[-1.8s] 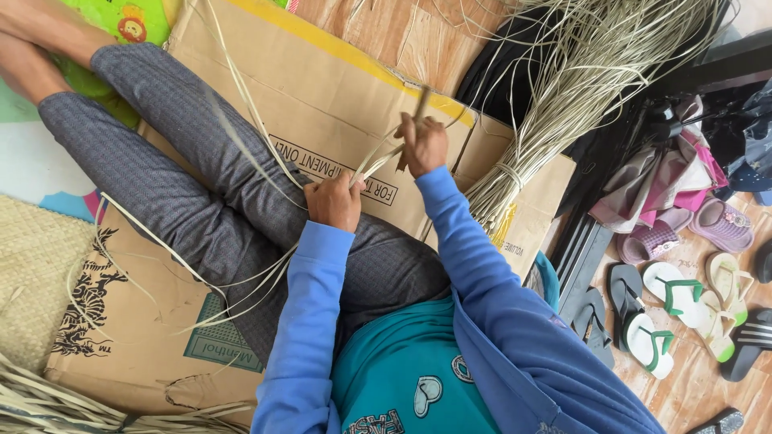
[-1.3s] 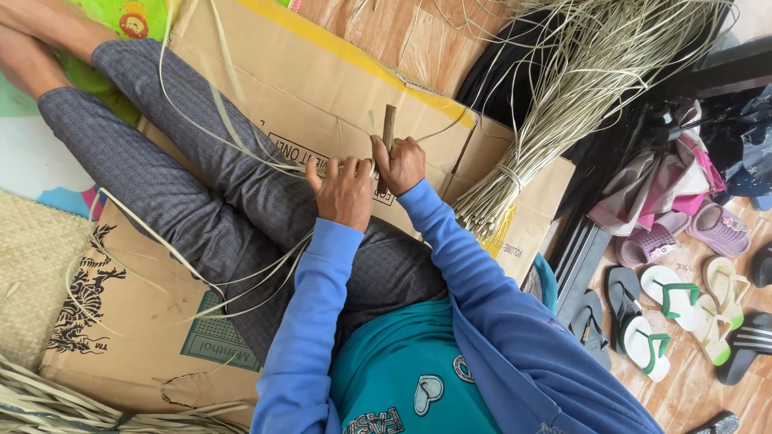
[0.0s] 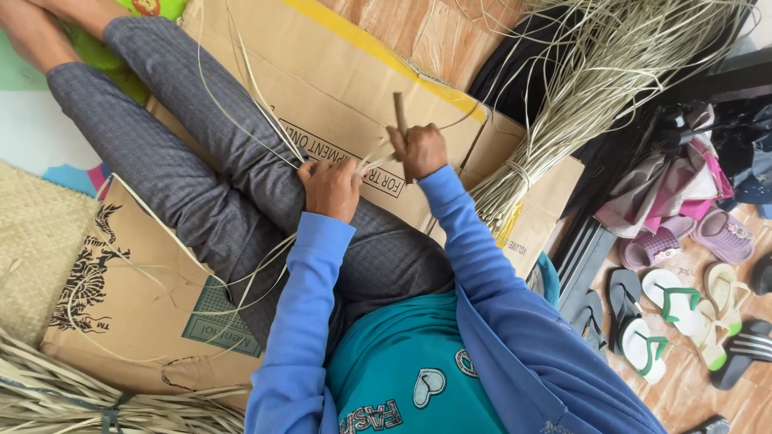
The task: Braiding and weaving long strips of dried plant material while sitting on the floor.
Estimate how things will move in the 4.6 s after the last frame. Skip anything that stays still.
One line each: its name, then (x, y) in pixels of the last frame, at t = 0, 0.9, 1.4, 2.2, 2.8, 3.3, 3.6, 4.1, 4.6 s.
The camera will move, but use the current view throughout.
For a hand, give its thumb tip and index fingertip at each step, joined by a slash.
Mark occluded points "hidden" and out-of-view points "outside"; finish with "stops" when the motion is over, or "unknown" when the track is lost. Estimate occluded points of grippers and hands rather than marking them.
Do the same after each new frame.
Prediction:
flat bamboo scraper stick: (403, 136) (410, 123) (422, 155) (405, 149) (400, 144) (404, 145) (401, 147) (398, 145) (392, 150)
small bunch of long dried plant strips: (302, 166) (312, 168) (317, 183) stops
left hand: (361, 172)/(355, 176) (374, 179)/(362, 192) (384, 155)/(383, 179) (383, 169)/(375, 170) (386, 177)/(380, 169) stops
right hand: (385, 132)/(403, 155) (395, 119)/(417, 138) (395, 150)/(395, 148) (388, 146)/(398, 160) (384, 139)/(404, 161) (387, 141)/(402, 163) (385, 141)/(401, 164) (381, 143)/(400, 161) (377, 144)/(402, 165)

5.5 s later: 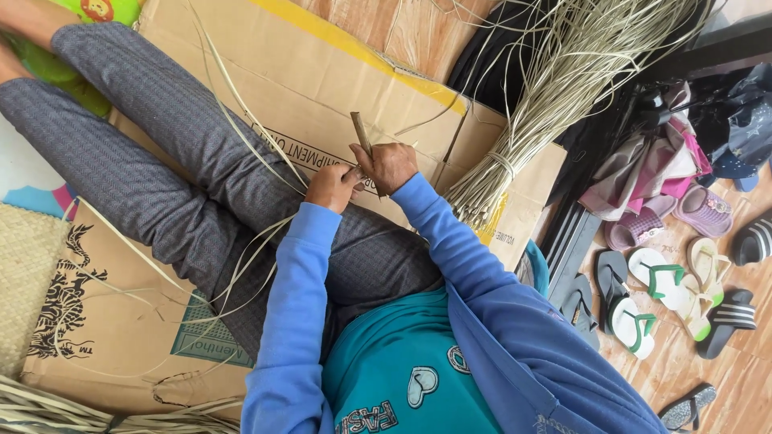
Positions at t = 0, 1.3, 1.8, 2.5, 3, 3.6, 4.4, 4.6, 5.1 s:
flat bamboo scraper stick: (367, 152) (359, 149) (384, 124) (432, 120) stops
small bunch of long dried plant strips: (300, 188) (307, 186) (304, 187) (284, 150) (264, 215) (244, 121) (222, 83) (275, 130) (287, 150)
left hand: (362, 175)/(360, 179) (354, 178)/(352, 183) (354, 176)/(350, 181) (349, 175)/(352, 165) (302, 264)/(306, 266) (352, 228)/(350, 209) (348, 214)/(344, 198) (338, 213)/(321, 192) (303, 154)/(283, 166)
right hand: (352, 150)/(379, 170) (348, 155)/(364, 165) (373, 119)/(387, 142) (380, 162)/(376, 151) (316, 192)/(310, 195) (383, 124)/(360, 119) (288, 130)/(290, 133) (338, 172)/(342, 173) (341, 177)/(342, 174)

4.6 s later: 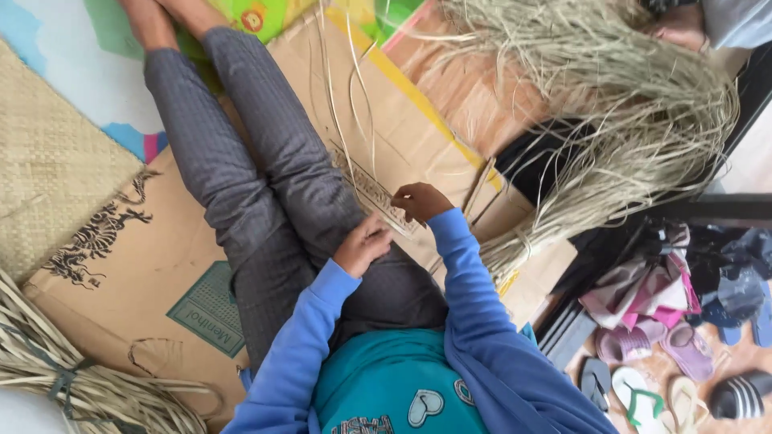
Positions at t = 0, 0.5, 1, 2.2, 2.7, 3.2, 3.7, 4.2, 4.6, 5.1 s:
small bunch of long dried plant strips: (356, 151) (355, 170) (364, 161) (405, 165) (515, 254) (411, 108) (380, 81) (363, 94) (375, 101) (373, 135)
left hand: (391, 232)/(376, 212) (369, 177)/(343, 184) (374, 171)/(342, 171) (382, 184)/(395, 206) (409, 202)/(415, 207) (405, 149)/(412, 157) (378, 117)/(387, 120) (368, 117)/(364, 126) (385, 163)/(370, 166) (379, 172)/(359, 165)
right hand: (394, 202)/(395, 204) (391, 209)/(391, 207) (385, 221)/(394, 219) (415, 128)/(399, 125) unknown

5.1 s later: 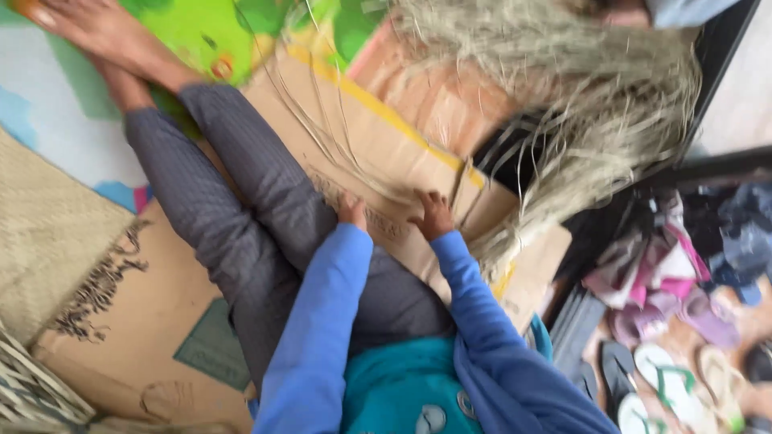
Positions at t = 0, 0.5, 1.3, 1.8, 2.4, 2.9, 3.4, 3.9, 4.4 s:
small bunch of long dried plant strips: (332, 145) (332, 145) (365, 164) (355, 158) (359, 157) (341, 166) (336, 198) (312, 207) (289, 219)
left hand: (361, 186)/(343, 182) (357, 197)/(352, 184) (386, 199)/(380, 199) (380, 198)/(379, 197) (384, 197)/(382, 196) (368, 175)/(369, 193) (258, 170)/(262, 167) (226, 191)/(232, 187) (282, 191)/(285, 187)
right hand: (409, 220)/(414, 187) (400, 212)/(406, 187) (394, 208)/(399, 205) (399, 216)/(402, 210) (396, 212)/(395, 213) (428, 236)/(427, 235) (570, 227)/(582, 227) (606, 197)/(610, 203) (475, 208)/(473, 199)

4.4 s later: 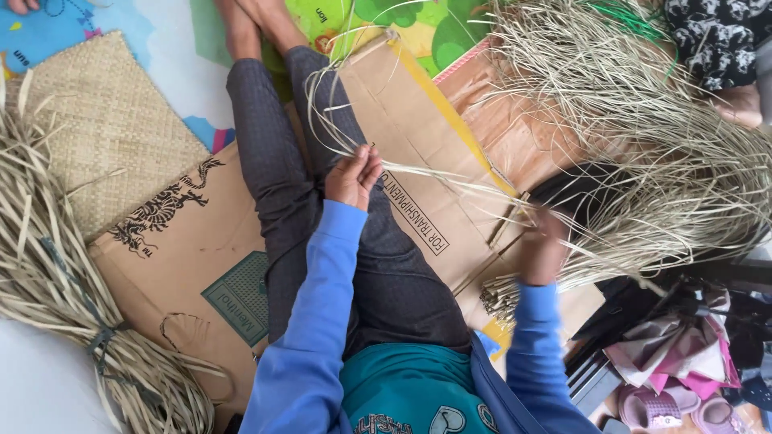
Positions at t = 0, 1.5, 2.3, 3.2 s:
small bunch of long dried plant strips: (386, 166) (341, 201) (376, 155) (416, 183)
left hand: (363, 151)/(365, 149) (218, 243)/(229, 242) (319, 179)/(339, 176) (374, 227)/(379, 245)
right hand: (538, 218)/(536, 211) (425, 161)/(418, 156) (434, 192)/(401, 202) (382, 206)/(359, 208)

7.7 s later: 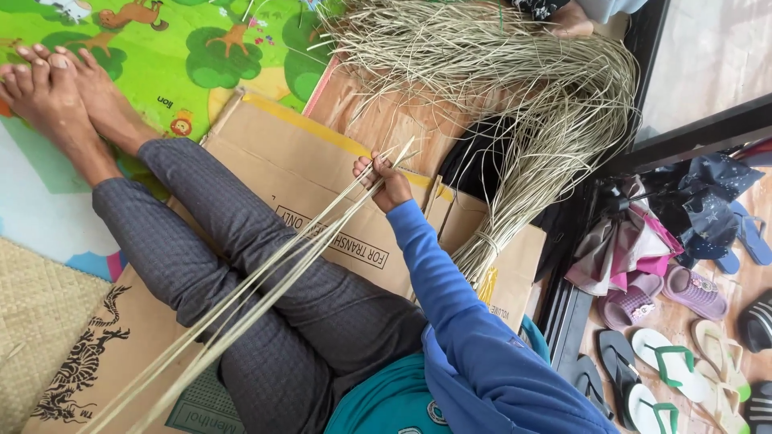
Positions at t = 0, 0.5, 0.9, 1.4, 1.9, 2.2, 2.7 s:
small bunch of long dried plant strips: (247, 301) (236, 295) (232, 285) (229, 212) (244, 215) (259, 206) (271, 198)
right hand: (379, 157)/(374, 152) (386, 157)/(382, 152) (391, 145)/(384, 138) (305, 249)/(283, 266) (277, 249)/(240, 265) (269, 242)/(265, 260) (280, 242)/(276, 254)

